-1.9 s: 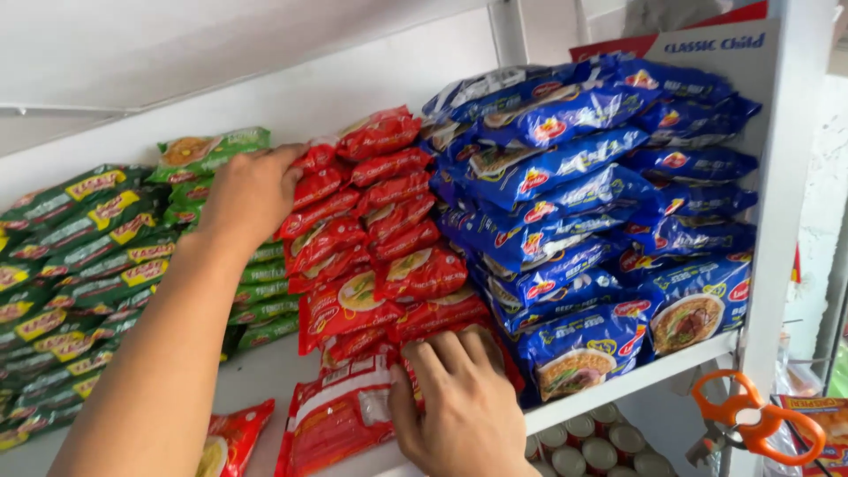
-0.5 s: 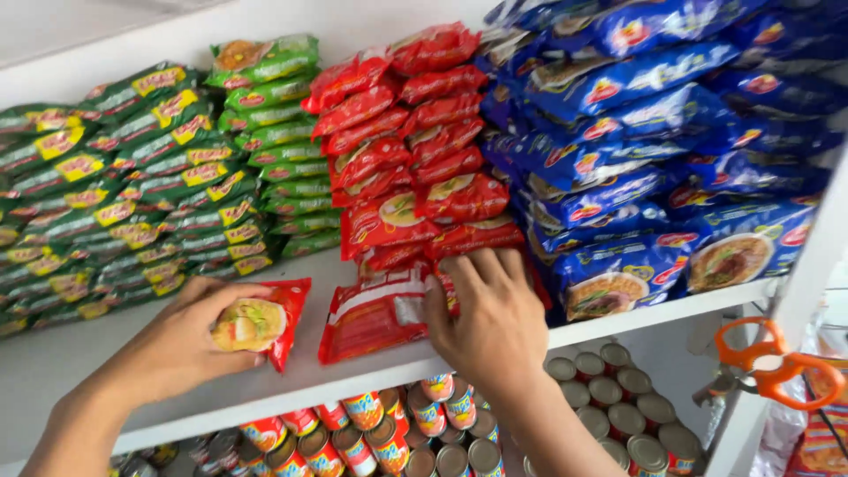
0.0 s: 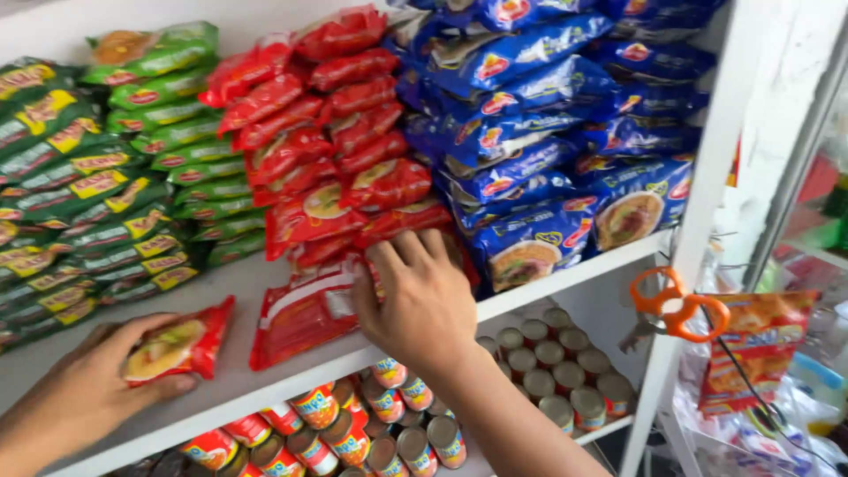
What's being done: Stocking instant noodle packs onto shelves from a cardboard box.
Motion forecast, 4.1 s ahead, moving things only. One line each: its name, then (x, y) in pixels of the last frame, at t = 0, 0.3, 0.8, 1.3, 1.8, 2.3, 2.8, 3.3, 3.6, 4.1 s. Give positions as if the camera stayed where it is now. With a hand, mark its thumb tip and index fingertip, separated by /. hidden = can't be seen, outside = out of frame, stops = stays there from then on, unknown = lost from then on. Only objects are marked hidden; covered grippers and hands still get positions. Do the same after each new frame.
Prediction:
red chicken noodle pack: (175, 347) (95, 380) stops
red chicken noodle pack: hidden hidden hidden hidden hidden outside (489, 472) outside outside outside
left hand: (186, 374)/(166, 310) (128, 432)/(101, 420) outside outside outside outside outside outside outside outside
right hand: (365, 266)/(378, 253) (365, 272)/(370, 262) outside outside outside outside outside outside outside outside

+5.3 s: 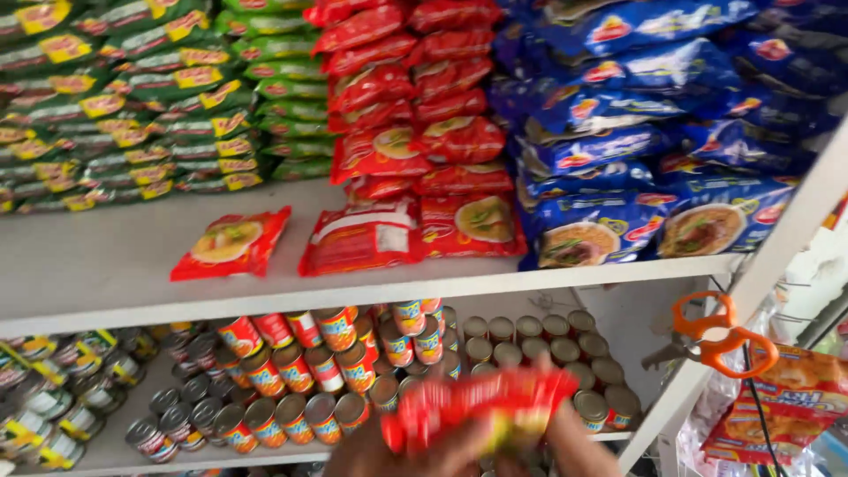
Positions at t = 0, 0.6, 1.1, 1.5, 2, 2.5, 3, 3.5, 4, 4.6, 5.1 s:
red chicken noodle pack: hidden (414, 122) (438, 128) (445, 148) (446, 145) (447, 140) (450, 140) (450, 140) hidden hidden hidden

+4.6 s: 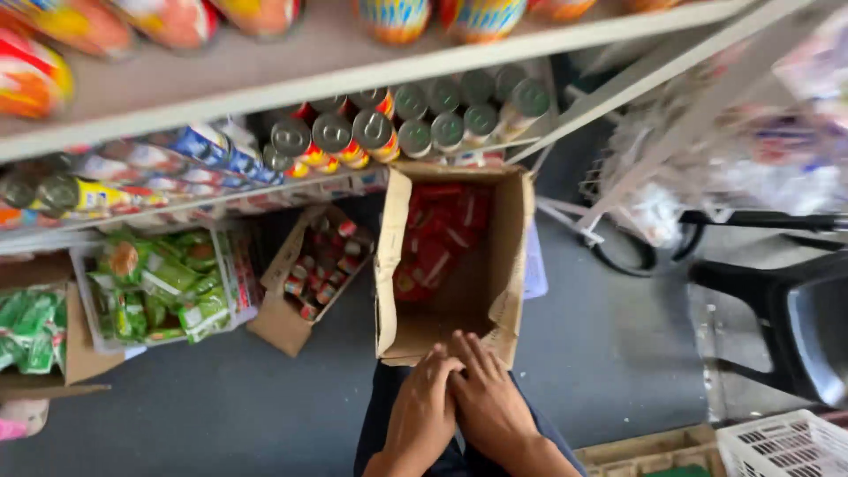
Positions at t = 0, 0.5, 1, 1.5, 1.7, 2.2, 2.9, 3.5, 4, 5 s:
red chicken noodle pack: hidden (440, 259) (440, 259) (456, 262) (463, 258) (423, 302) (461, 374) (445, 435) outside hidden
left hand: (448, 387)/(455, 367) (450, 307)/(459, 291) (440, 273)/(441, 265) (446, 279)/(449, 277) (445, 273)/(443, 275) (433, 309)/(438, 308) (424, 367)/(426, 359) (389, 442)/(377, 370) outside/(387, 438) unknown
right hand: (461, 397)/(451, 356) (464, 328)/(462, 302) (451, 269)/(448, 261) (449, 289)/(451, 276) (453, 286)/(454, 280) (441, 327)/(436, 300) (477, 372)/(466, 363) (489, 472)/(498, 382) outside/(478, 439) unknown

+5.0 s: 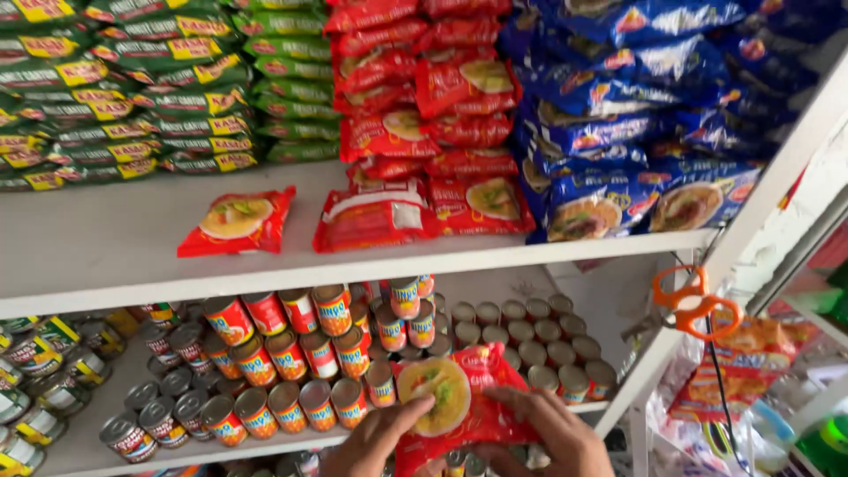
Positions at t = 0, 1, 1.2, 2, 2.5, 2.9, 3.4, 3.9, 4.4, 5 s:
red chicken noodle pack: (458, 401) (381, 98) (382, 95) (386, 90) (391, 88) (376, 106) stops
left hand: (432, 462)/(422, 401) (353, 118)/(347, 83) (361, 118)/(358, 83) (369, 126)/(357, 70) (376, 137)/(372, 97) (386, 159)/(379, 120) (443, 359)/(445, 327) outside outside outside/(493, 473)
right hand: (483, 449)/(492, 387) (402, 123)/(404, 82) (387, 156)/(385, 119) (390, 160)/(394, 106) (400, 148)/(403, 103) (420, 180)/(414, 133) (460, 373)/(473, 332) outside/(478, 465) outside outside/(482, 465)

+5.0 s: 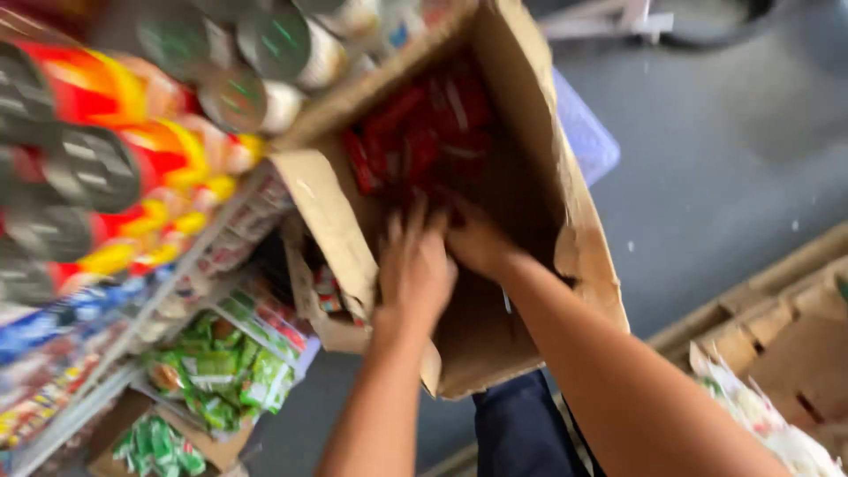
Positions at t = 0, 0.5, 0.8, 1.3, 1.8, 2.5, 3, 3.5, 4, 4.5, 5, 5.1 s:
red chicken noodle pack: hidden (449, 186) (442, 177) (511, 291) outside outside hidden hidden hidden hidden hidden hidden
left hand: (438, 255)/(449, 211) (446, 217)/(436, 180) (451, 239)/(449, 196) (502, 344)/(451, 300) (484, 476)/(450, 385) outside unknown
right hand: (433, 233)/(432, 190) (436, 203)/(428, 166) (446, 215)/(442, 177) (522, 309)/(519, 272) (553, 473)/(528, 398) outside unknown

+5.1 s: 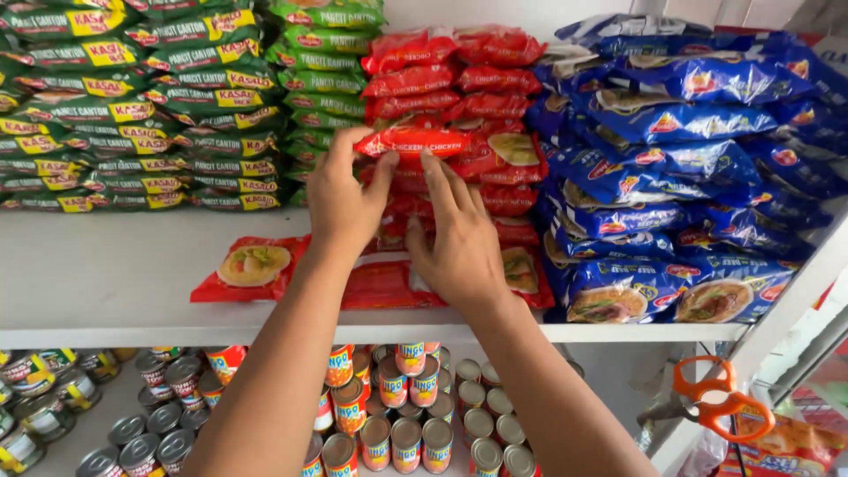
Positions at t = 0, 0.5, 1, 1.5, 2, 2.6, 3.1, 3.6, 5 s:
red chicken noodle pack: (413, 140) (413, 137) (450, 130) (450, 130) hidden hidden hidden hidden hidden
left hand: (394, 150)/(370, 125) (392, 152)/(372, 133) (394, 156)/(369, 117) (457, 372)/(450, 341) outside outside unknown
right hand: (418, 223)/(436, 146) (421, 226)/(427, 159) (434, 223)/(445, 158) (445, 352)/(446, 299) outside outside outside outside outside

